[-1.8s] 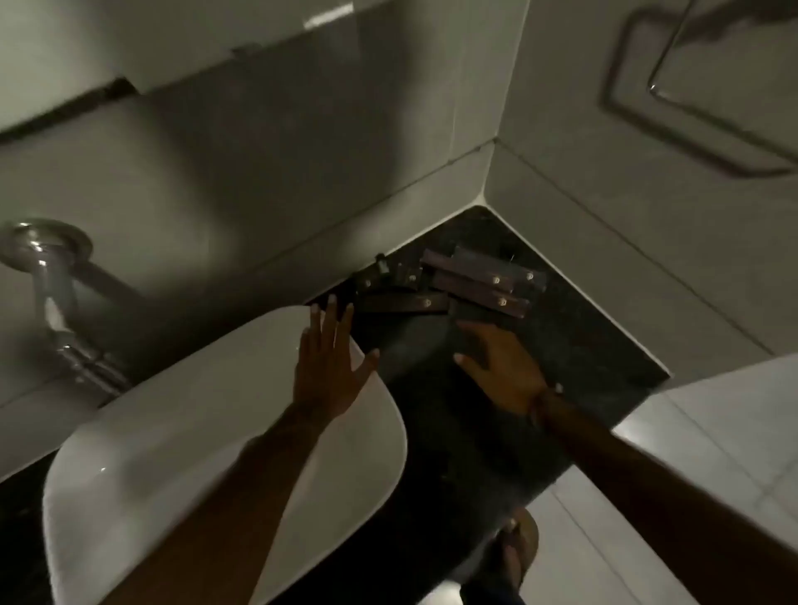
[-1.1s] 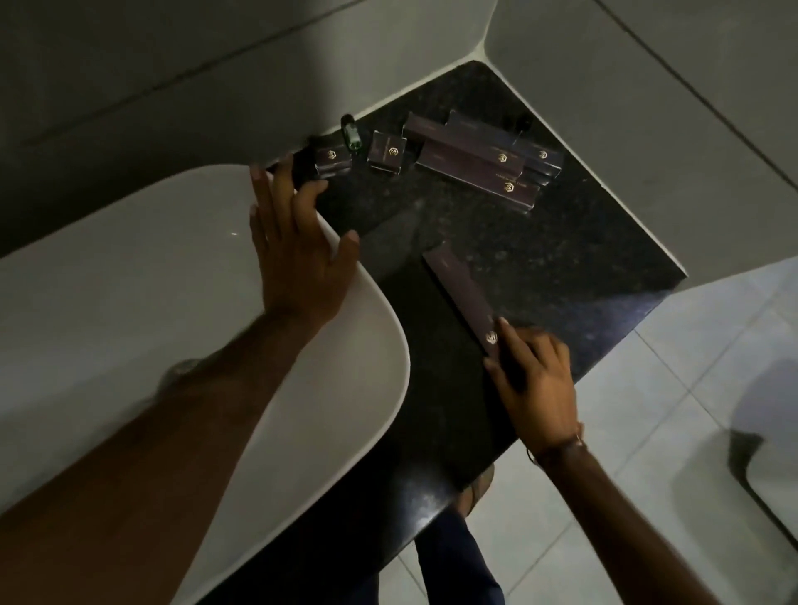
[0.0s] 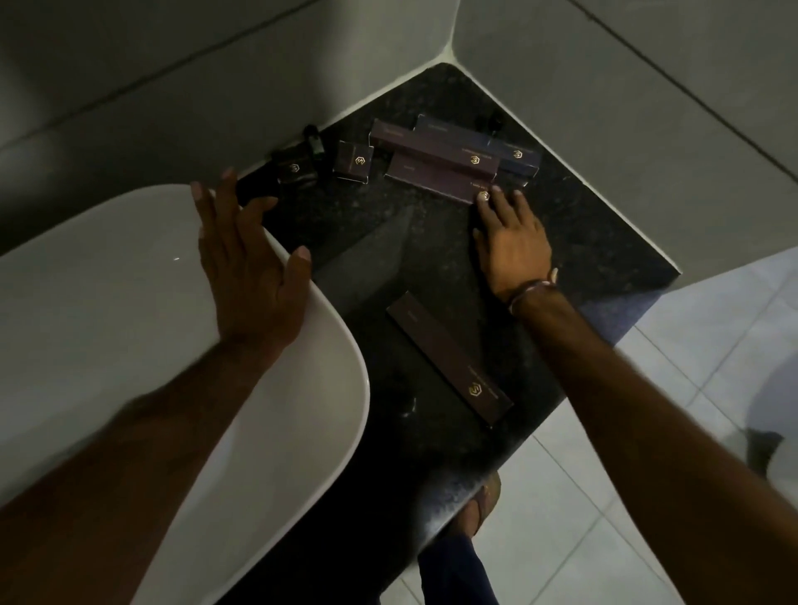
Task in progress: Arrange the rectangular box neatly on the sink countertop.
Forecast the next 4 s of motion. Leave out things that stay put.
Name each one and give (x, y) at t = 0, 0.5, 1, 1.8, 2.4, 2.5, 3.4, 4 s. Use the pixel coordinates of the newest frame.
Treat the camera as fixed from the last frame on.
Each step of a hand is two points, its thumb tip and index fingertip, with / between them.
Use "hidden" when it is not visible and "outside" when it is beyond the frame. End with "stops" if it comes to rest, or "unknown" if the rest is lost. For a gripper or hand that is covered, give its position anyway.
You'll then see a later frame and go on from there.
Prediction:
long flat brown box: (443, 180) (489, 309) (486, 308) (490, 316) stops
long narrow maroon box: (434, 148) (434, 148) (434, 148) (429, 147) (536, 257) (535, 258) (529, 268) (527, 268)
right hand: (479, 230)/(486, 195) (534, 354)/(535, 332) (518, 360)/(526, 337) (479, 196)/(474, 155) (572, 318)/(571, 290) (573, 322)/(572, 293) (575, 332)/(568, 299) (572, 247)/(584, 212)

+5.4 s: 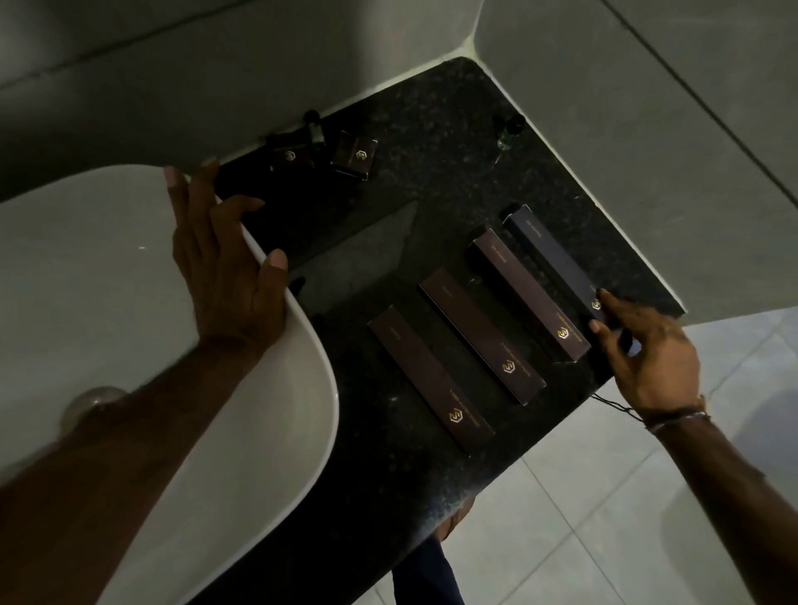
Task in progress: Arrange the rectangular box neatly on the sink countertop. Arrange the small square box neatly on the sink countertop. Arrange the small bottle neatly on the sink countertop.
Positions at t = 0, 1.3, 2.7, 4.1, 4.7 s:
long dark blue box: (562, 269) (435, 266) stops
small square brown box: (355, 155) (350, 265) (343, 278) stops
small square brown box: (291, 157) (291, 157) hidden (412, 249) (413, 249)
left hand: (274, 233)/(252, 199) (286, 239)/(265, 205) stops
right hand: (593, 325)/(602, 293) (371, 275)/(372, 257) (277, 179)/(280, 166) (424, 262)/(390, 233) (308, 117)/(354, 132)

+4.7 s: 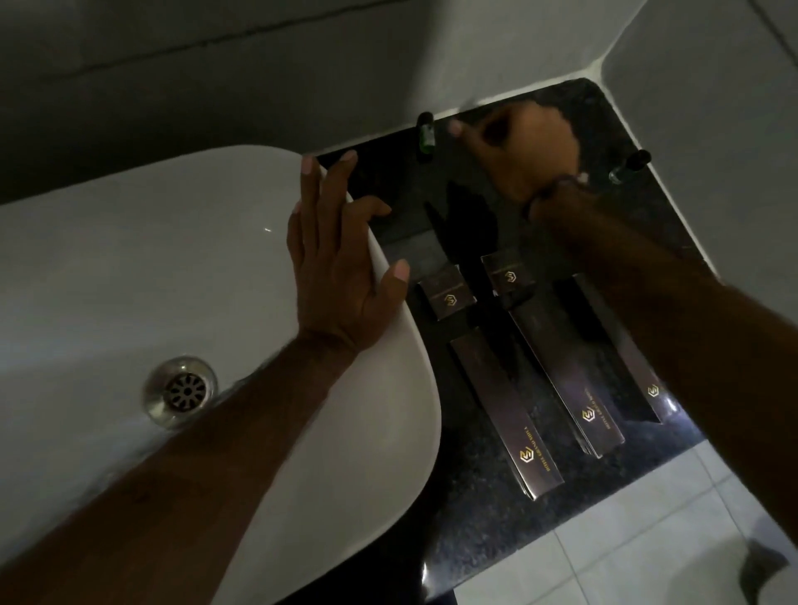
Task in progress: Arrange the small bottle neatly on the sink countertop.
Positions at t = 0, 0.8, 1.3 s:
small green bottle with black cap: (426, 135) (560, 212) (573, 238)
right hand: (444, 122)/(473, 141) (552, 229)/(564, 216) (557, 251)/(568, 235)

